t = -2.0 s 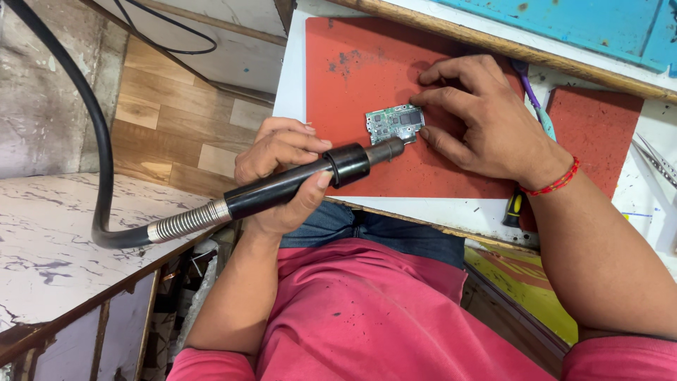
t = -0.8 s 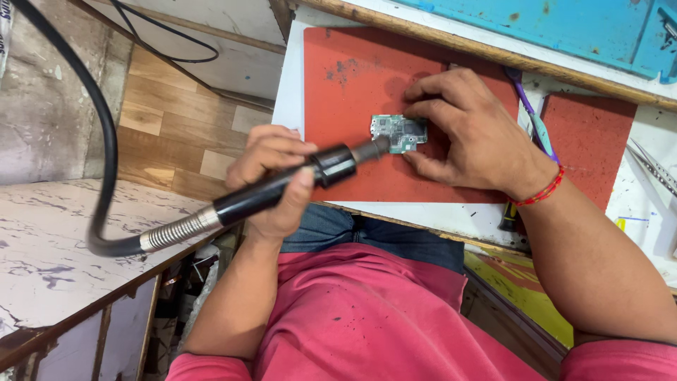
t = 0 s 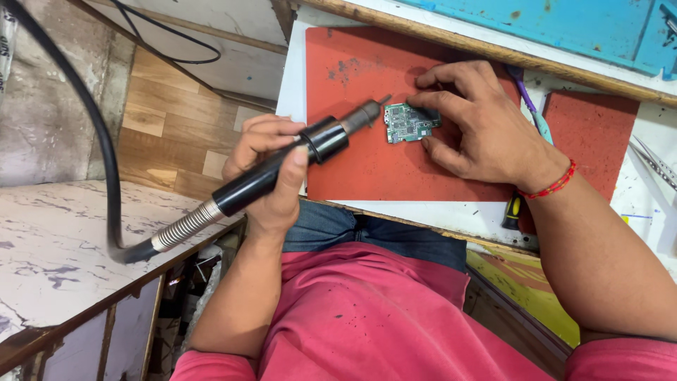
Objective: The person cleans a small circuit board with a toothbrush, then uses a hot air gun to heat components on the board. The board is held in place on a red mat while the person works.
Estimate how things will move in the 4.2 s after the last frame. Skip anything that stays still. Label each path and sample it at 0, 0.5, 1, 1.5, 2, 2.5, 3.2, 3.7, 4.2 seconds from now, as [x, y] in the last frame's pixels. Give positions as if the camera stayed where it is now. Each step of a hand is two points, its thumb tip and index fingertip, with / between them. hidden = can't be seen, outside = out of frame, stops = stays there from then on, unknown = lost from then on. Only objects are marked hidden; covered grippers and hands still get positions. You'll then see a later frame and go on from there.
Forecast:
black hot air gun: [271, 173] [271, 180] [282, 184] [267, 184] [261, 178] [274, 177] [284, 185] [288, 184] [288, 190]
small green circuit board: [409, 122] [404, 122] [404, 120] [404, 121] [402, 115] [401, 118] [398, 128] stops
left hand: [314, 160]/[297, 152] [315, 164]/[299, 156] [326, 167]/[306, 155] [309, 164]/[294, 157] [302, 159]/[289, 155] [317, 161]/[301, 150] [324, 164]/[306, 153] [330, 163]/[309, 150] [330, 168]/[311, 157]
right hand: [433, 145]/[413, 102] [434, 141]/[415, 96] [435, 139]/[419, 94] [435, 138]/[419, 94] [430, 131]/[421, 90] [430, 129]/[417, 94] [430, 138]/[412, 102] stops

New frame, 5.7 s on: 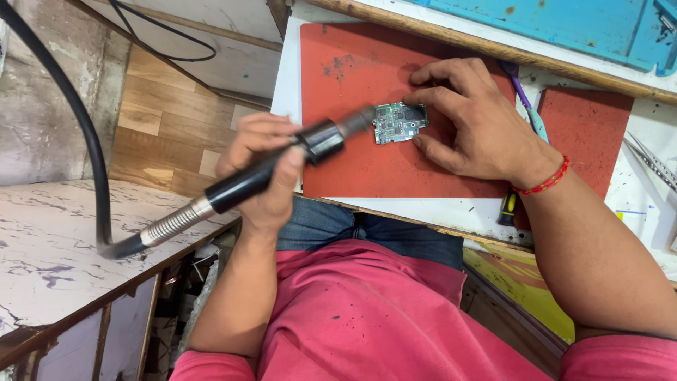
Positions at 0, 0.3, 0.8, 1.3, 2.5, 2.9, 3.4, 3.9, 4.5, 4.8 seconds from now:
black hot air gun: [259, 173] [266, 183] [263, 186] [266, 183] [270, 174] [266, 167] [273, 166] [286, 171] [296, 180] [286, 181]
left hand: [303, 156]/[289, 148] [305, 156]/[290, 149] [292, 157]/[283, 150] [305, 159]/[292, 152] [313, 156]/[296, 146] [316, 154]/[298, 143] [327, 155]/[306, 142] [334, 156]/[310, 143] [351, 167]/[327, 152] [337, 164]/[314, 154]

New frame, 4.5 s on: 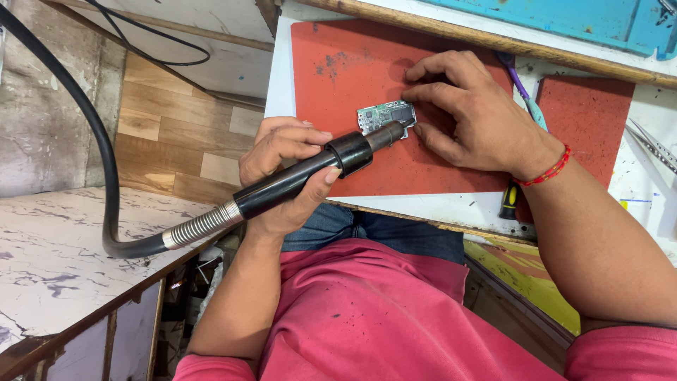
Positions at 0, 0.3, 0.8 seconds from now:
black hot air gun: [288, 182] [278, 183] [272, 182]
left hand: [343, 166]/[318, 152] [329, 164]/[305, 154] [321, 161]/[297, 154]

